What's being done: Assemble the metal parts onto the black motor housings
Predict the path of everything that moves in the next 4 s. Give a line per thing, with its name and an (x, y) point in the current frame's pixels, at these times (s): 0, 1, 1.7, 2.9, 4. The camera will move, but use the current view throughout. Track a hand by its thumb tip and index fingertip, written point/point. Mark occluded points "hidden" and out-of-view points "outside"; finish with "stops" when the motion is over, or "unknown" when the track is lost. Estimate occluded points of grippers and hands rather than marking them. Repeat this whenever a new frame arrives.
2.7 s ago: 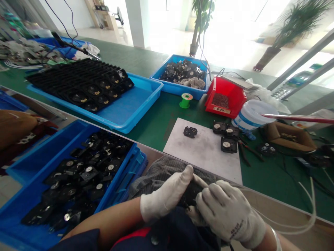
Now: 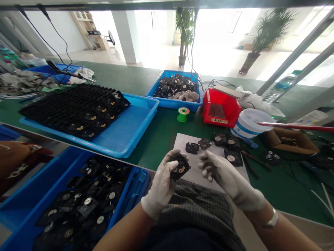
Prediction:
black square motor housing: (178, 167) (195, 179) (199, 180) (176, 168) (186, 173)
left hand: (177, 162)/(180, 153) (195, 183)/(196, 163) (199, 192)/(192, 161) (191, 186)/(174, 151) (197, 187)/(180, 155)
right hand: (203, 151)/(199, 157) (205, 183)/(203, 170) (209, 176)/(201, 169) (197, 157)/(191, 155) (194, 166)/(189, 167)

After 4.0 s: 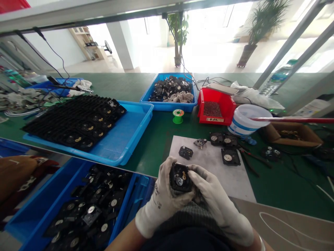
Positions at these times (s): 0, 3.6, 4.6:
black square motor housing: (181, 178) (218, 164) (238, 186)
left hand: (192, 191)/(173, 160) (220, 173)/(213, 145) (241, 198)/(245, 162)
right hand: (187, 169)/(184, 171) (285, 128)/(287, 128) (249, 181)/(245, 181)

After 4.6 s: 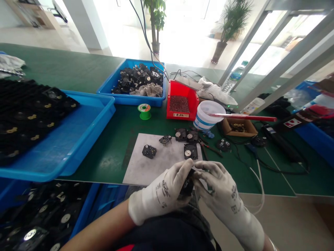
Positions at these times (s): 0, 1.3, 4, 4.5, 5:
black square motor housing: (187, 183) (184, 179) (155, 163) (155, 162) (132, 165)
left hand: (191, 192)/(192, 161) (190, 190)/(188, 172) (168, 166)/(145, 150) (166, 164)/(145, 146) (143, 169)/(122, 147)
right hand: (198, 175)/(194, 176) (193, 175)/(190, 162) unknown

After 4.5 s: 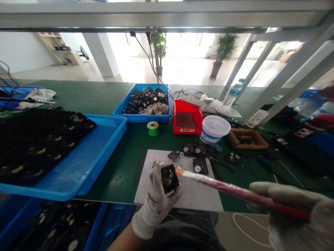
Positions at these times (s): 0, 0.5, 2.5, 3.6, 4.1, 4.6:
black square motor housing: (169, 178) (145, 182) (145, 177) (144, 191) (153, 200) (162, 208)
black cover plate: (159, 167) (159, 167) (159, 167) (164, 179) (165, 194) (168, 201)
dirty beige rag: (156, 109) (156, 109) (145, 109) (145, 115) stops
left hand: (177, 181)/(158, 163) (154, 186)/(134, 164) (140, 130)/(143, 115) (153, 196)/(132, 175) (160, 206)/(140, 186) (165, 217)/(155, 195)

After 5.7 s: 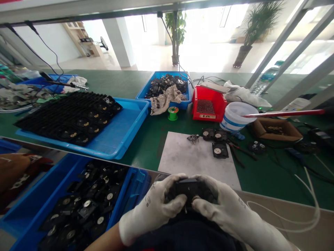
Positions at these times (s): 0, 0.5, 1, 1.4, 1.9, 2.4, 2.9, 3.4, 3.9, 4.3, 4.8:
black square motor housing: (189, 191) (202, 193) (197, 183) (190, 197) (187, 221) (188, 220) (187, 219) (186, 212) (185, 212) (188, 206) (192, 209)
blue tool with white hose: (295, 153) (295, 153) (307, 154) (277, 177) (215, 225) (214, 223) (214, 223) (207, 214) (212, 206) (206, 207) (211, 212)
left hand: (183, 198)/(189, 179) (196, 191)/(191, 179) (192, 181)/(189, 174) (195, 205)/(193, 182) (192, 232)/(194, 202) (191, 230)/(193, 202) (190, 229)/(193, 201) (188, 221)/(194, 200) (185, 219)/(196, 204) (190, 207)/(190, 192) (191, 210)/(198, 198)
right hand: (194, 202)/(186, 189) (217, 192)/(209, 177) (295, 147)/(300, 150) unknown

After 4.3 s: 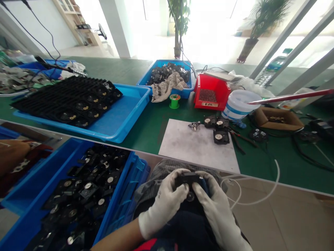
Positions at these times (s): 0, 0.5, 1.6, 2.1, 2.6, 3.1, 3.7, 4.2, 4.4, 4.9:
black square motor housing: (188, 184) (191, 186) (191, 186) (189, 191) stops
blue tool with white hose: (205, 186) (210, 187) (220, 195) (218, 196) (218, 195) (218, 195) (221, 197) (225, 199) stops
left hand: (190, 185)/(190, 173) (190, 187)/(198, 178) (198, 193)/(192, 176) (196, 199)/(192, 180) (197, 200)/(194, 182) (197, 199)/(193, 183) (196, 197)/(191, 181) stops
right hand: (194, 180)/(196, 174) (192, 180)/(193, 177) (206, 190)/(202, 188) (205, 190)/(204, 195) (205, 191)/(202, 194) (203, 191)/(203, 195) (201, 195)/(201, 197) stops

